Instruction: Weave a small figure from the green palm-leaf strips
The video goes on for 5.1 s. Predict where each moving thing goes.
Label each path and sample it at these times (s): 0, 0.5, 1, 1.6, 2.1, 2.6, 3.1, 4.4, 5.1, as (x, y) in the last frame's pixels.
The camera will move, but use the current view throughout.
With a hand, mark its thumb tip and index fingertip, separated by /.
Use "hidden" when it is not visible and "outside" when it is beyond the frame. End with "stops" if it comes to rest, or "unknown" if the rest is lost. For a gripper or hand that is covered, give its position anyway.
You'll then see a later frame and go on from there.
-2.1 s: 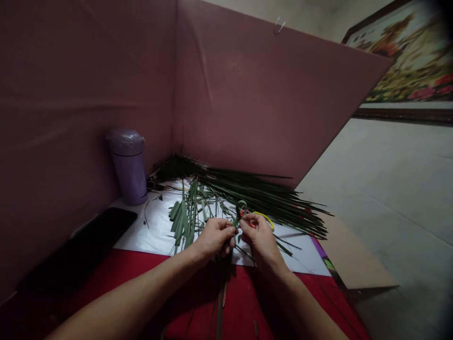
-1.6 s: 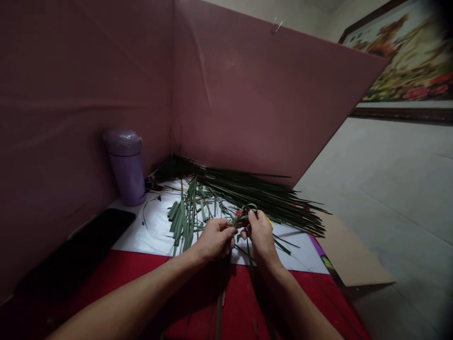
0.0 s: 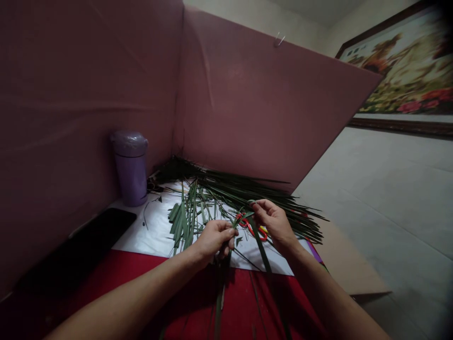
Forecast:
left hand: (239, 229)/(238, 235) (241, 232)/(241, 238) (237, 225)/(234, 232) (237, 226)/(234, 233) (235, 226)/(234, 231) (232, 221)/(229, 227) (233, 223)/(230, 231) (236, 225)/(231, 235) (234, 228)/(230, 235)
right hand: (253, 204)/(251, 207) (254, 202)/(253, 219) (244, 216)/(238, 228) (242, 215)/(240, 224) (245, 206)/(243, 226) (234, 233)/(236, 249) (242, 242)/(242, 251) (244, 216)/(238, 219) (243, 217)/(240, 220)

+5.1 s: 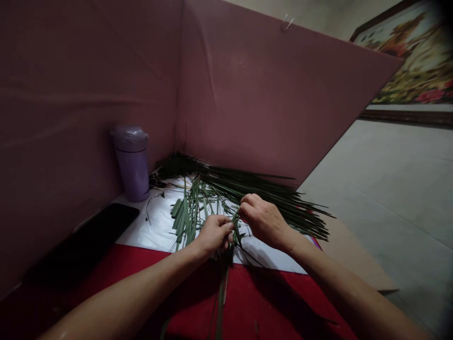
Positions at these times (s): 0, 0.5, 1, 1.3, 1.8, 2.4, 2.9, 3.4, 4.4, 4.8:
partly woven green palm-leaf figure: (236, 222) (236, 222) (235, 222) (235, 223) (236, 224) (235, 225) (235, 225) (237, 223) (241, 227) (247, 229)
left hand: (237, 224)/(233, 231) (239, 224)/(235, 230) (237, 220)/(233, 227) (237, 221)/(233, 230) (239, 222)/(234, 231) (237, 222)/(233, 231) (237, 223)/(234, 231) (239, 221)/(237, 226) (238, 229)/(240, 233) (243, 232)/(243, 237)
right hand: (246, 213)/(243, 216) (245, 207)/(245, 210) (237, 227)/(237, 237) (236, 234)/(241, 243) (237, 242)/(232, 247) (235, 249)/(225, 247) (236, 256)/(227, 257) (239, 238)/(238, 246) (241, 234)/(241, 238) (255, 225)/(251, 221)

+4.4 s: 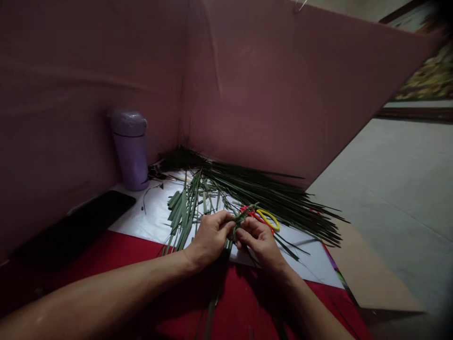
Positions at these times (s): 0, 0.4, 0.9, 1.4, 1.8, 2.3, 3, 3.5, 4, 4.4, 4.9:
partly woven green palm-leaf figure: (239, 221) (245, 224) (251, 231) (251, 240) (252, 237) (250, 231) (240, 221) stops
left hand: (235, 224)/(238, 228) (241, 227)/(241, 232) (245, 234)/(245, 240) (238, 234)/(249, 238) (243, 237)/(252, 239) (246, 233)/(255, 222) (241, 225)/(245, 215) (237, 225)/(237, 224) stops
right hand: (238, 228)/(239, 233) (255, 220)/(250, 216) (257, 218)/(253, 224) (261, 226)/(259, 231) (256, 220)/(253, 228) (248, 227)/(249, 225) (241, 225)/(240, 231) (237, 227)/(240, 235) (237, 229)/(239, 236) stops

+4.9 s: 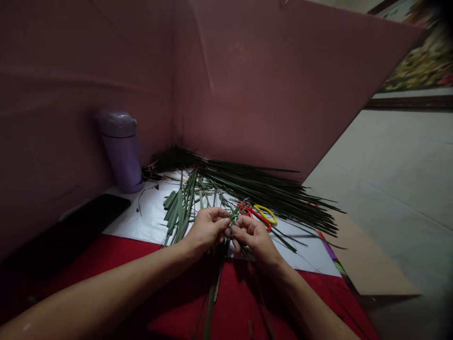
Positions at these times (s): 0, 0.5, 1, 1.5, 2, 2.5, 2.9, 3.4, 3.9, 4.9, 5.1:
partly woven green palm-leaf figure: (233, 219) (234, 219) (234, 219) (236, 222) (237, 226) (237, 228) (235, 224) (236, 224) (238, 225) stops
left hand: (236, 220)/(232, 220) (238, 220)/(231, 224) (236, 220)/(231, 226) (237, 222)/(234, 231) (240, 229)/(233, 242) (239, 233)/(233, 241) (239, 225)/(232, 236) (240, 224)/(237, 233) (243, 228)/(245, 237) (242, 243)/(256, 243) (242, 240)/(254, 243)
right hand: (231, 227)/(236, 233) (232, 223)/(234, 229) (231, 225)/(236, 233) (243, 214)/(245, 218) (240, 216)/(243, 223) (240, 218)/(245, 227) (242, 215)/(243, 220) (244, 215)/(246, 221) stops

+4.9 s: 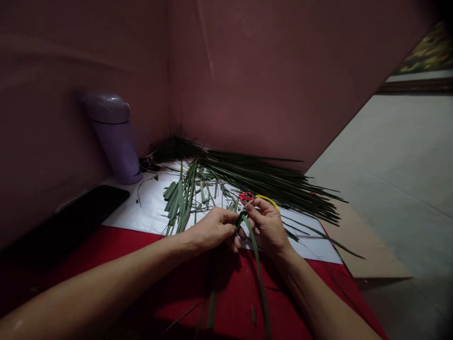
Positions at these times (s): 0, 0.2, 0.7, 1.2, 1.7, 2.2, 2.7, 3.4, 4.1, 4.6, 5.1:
partly woven green palm-leaf figure: (242, 217) (242, 217) (241, 220) (241, 217) (241, 219) (239, 209) (231, 203) (233, 204) (239, 211) stops
left hand: (244, 233)/(258, 233) (245, 230)/(257, 233) (246, 223)/(244, 233) (243, 220)/(236, 232) (244, 223)/(238, 236) (242, 210)/(234, 224) (232, 201)/(228, 215) (233, 202)/(230, 212) (238, 216)/(241, 209) (239, 218)/(243, 217) (243, 214)/(237, 216)
right hand: (248, 204)/(251, 210) (247, 205)/(250, 210) (242, 207)/(246, 213) (245, 206)/(248, 215) (246, 206)/(249, 216) (247, 204)/(246, 210) (233, 213)/(235, 225) (230, 218)/(231, 227) (244, 206)/(243, 209) (243, 207)/(247, 211) (244, 204)/(245, 213)

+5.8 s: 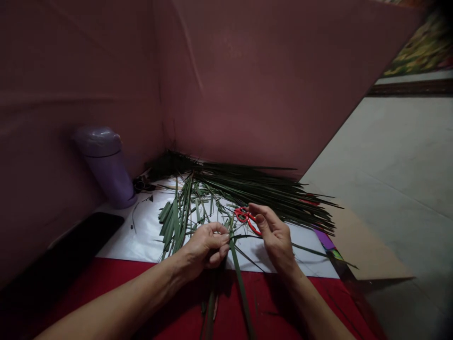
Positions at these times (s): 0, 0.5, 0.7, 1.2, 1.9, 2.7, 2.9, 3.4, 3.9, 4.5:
partly woven green palm-leaf figure: (232, 240) (237, 243) (237, 244) (238, 246) (236, 239) (235, 236) (231, 232) (228, 231) stops
left hand: (230, 237)/(227, 235) (234, 254)/(232, 244) (234, 256)/(233, 245) (238, 254)/(235, 246) (235, 240)/(232, 238) (237, 237)/(235, 239) (231, 230)/(229, 232) (229, 227)/(225, 228) (228, 230)/(225, 234) (228, 231)/(226, 233)
right hand: (258, 216)/(251, 207) (256, 223)/(245, 220) (259, 226)/(247, 221) (258, 230)/(248, 225) (245, 223)/(246, 232) (248, 220)/(246, 226) (244, 225)/(238, 222) (232, 240)/(230, 243) (227, 241)/(230, 252) (229, 240)/(230, 251)

